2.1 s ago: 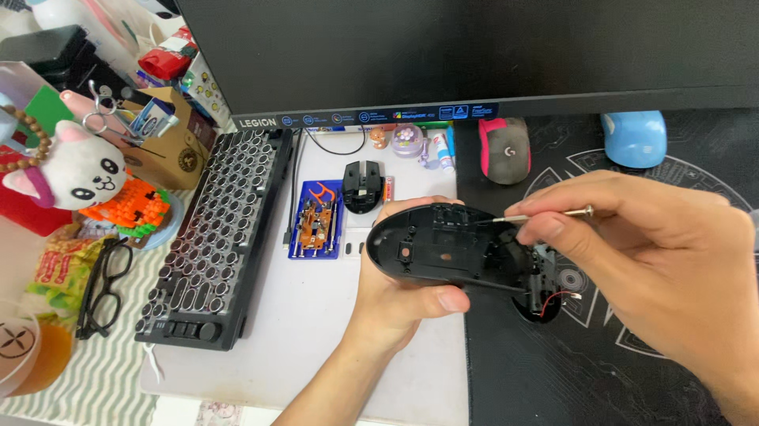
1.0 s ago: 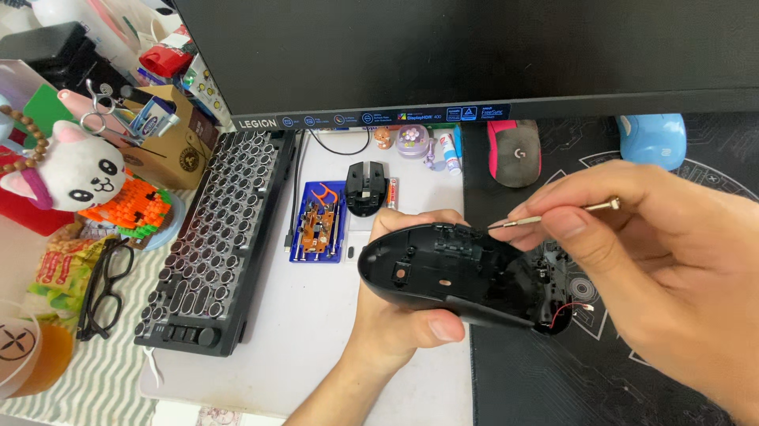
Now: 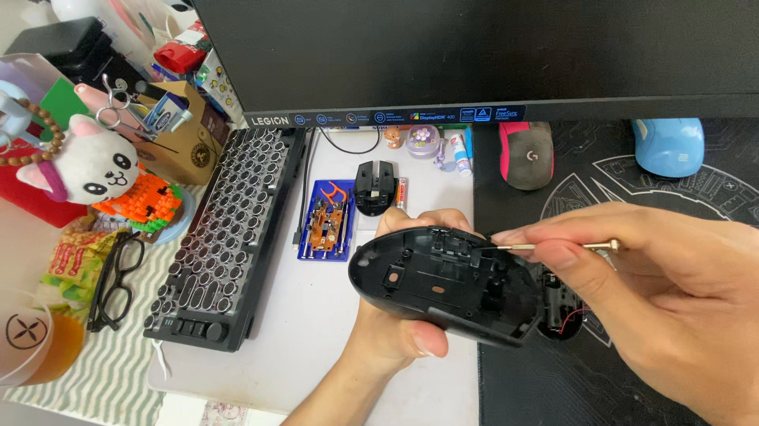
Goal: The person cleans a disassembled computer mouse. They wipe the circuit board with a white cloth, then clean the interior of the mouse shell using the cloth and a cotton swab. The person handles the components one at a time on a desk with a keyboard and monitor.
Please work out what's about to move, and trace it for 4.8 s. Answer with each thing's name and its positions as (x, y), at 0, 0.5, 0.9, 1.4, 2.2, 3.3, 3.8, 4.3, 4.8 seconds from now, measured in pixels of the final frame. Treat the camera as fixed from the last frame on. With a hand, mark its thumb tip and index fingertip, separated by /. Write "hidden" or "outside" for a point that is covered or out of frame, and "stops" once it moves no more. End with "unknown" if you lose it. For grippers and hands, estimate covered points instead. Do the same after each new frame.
black mouse shell: (445, 282) (449, 280) (450, 276) (457, 286) (468, 279) (444, 268) (442, 275) stops
small silver screwdriver: (546, 246) (551, 236) (547, 237) (555, 241) (553, 228) (560, 270) (537, 271) (519, 278) (511, 292)
left hand: (430, 349)/(420, 244) (423, 342)/(430, 242) (428, 343)/(428, 240) (441, 354)/(434, 247) (459, 335)/(451, 221) (447, 352)/(418, 226) (452, 361)/(409, 241) (452, 366)/(409, 243) (456, 361)/(414, 240)
right hand: (546, 240)/(524, 234) (554, 232)/(531, 237) (560, 223)/(536, 230) (553, 230)/(530, 236) (555, 222)/(536, 227) (566, 268)/(561, 254) (532, 276)/(521, 264) (525, 269)/(497, 265) (507, 312)/(483, 287)

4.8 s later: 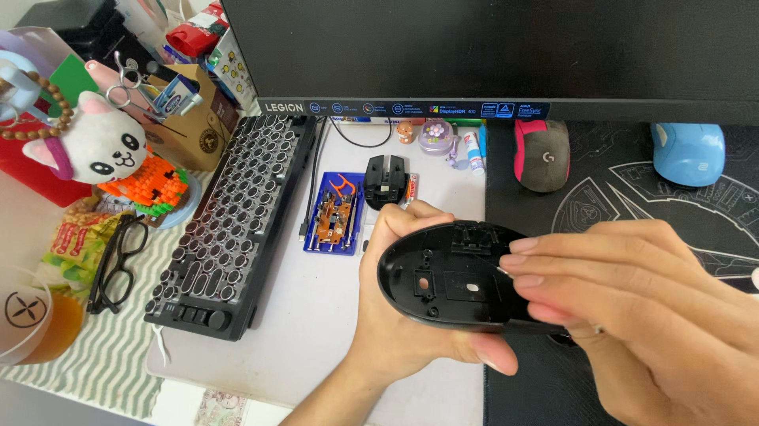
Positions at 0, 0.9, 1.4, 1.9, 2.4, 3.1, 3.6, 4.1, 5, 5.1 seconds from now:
black mouse shell: (467, 277) (509, 299) (518, 306) (521, 305) (508, 303) (489, 317) (495, 314) (506, 306) (520, 290) (518, 289)
small silver screwdriver: (540, 296) (607, 259) (608, 250) (603, 248) (636, 244) (653, 240) (590, 298) (634, 295) (642, 328) (639, 333)
left hand: (483, 366)/(437, 237) (518, 385)/(495, 228) (520, 388)/(514, 235) (525, 383)/(518, 240) (519, 374)/(512, 219) (528, 398)/(505, 260) (524, 384)/(490, 249) (531, 386)/(506, 219) (521, 379)/(502, 248) (520, 377)/(506, 246)
right hand: (535, 316)/(510, 289) (614, 251)/(580, 244) (617, 234)/(581, 251) (603, 238)/(566, 254) (640, 238)/(602, 241) (664, 246)/(617, 244) (540, 269)/(500, 253) (537, 268)/(543, 247) (536, 251)/(560, 251) (537, 250)/(564, 255)

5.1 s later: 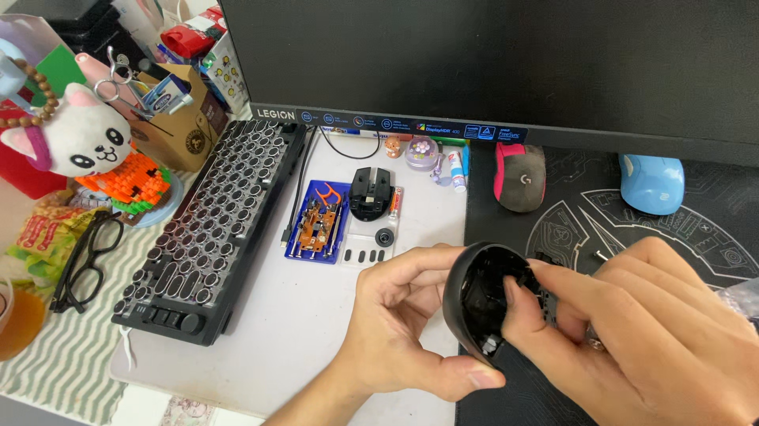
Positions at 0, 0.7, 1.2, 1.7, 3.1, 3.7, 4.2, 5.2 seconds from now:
black mouse shell: (489, 301) (482, 307) (473, 288) (451, 269) (457, 268) (451, 263) (453, 264) (459, 273)
small silver screwdriver: (595, 344) (579, 337) (630, 269) (678, 205) (569, 249) (569, 249) hidden hidden
white cloth: (744, 332) (744, 332) (744, 332) (744, 332) (674, 366) (459, 246) (464, 247) (476, 233)
left hand: (487, 386)/(479, 260) (489, 390)/(478, 244) (469, 336)/(488, 245) (408, 294)/(478, 240) (413, 237)/(489, 241) (415, 242)/(462, 208) (417, 241)/(462, 211) (423, 247)/(473, 215)
right hand: (507, 264)/(531, 270) (509, 254)/(522, 254) (512, 264)/(527, 262) (670, 227)/(639, 177) (655, 361)/(636, 351) (483, 270)/(463, 212) (499, 267)/(465, 218) (483, 262)/(455, 229)

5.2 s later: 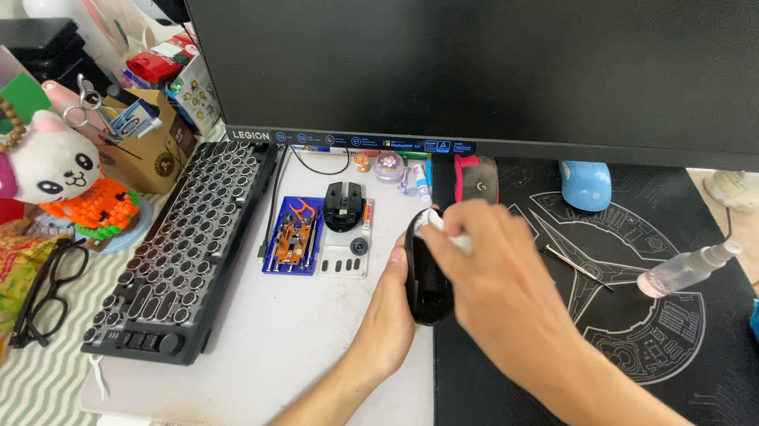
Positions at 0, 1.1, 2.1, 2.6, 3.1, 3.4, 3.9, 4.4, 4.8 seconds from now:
white cloth: (441, 228) (497, 215) (430, 263) (411, 268) (421, 267) (422, 264) (424, 291) (423, 285) (431, 268)
left hand: (398, 248)/(440, 218) (396, 243)/(452, 225) (406, 244)/(453, 226) (407, 243)/(452, 223) (410, 247)/(443, 255) (406, 247)/(441, 255) (413, 248)/(448, 252) (415, 250)/(446, 250) (413, 247)/(440, 251)
right hand: (451, 258)/(424, 230) (505, 222)/(507, 170) (426, 254)/(427, 257) (421, 257)/(423, 261) (430, 249)/(426, 262) (420, 259)/(422, 266) (415, 279)/(422, 286) (406, 282)/(449, 290) (414, 262)/(442, 274)

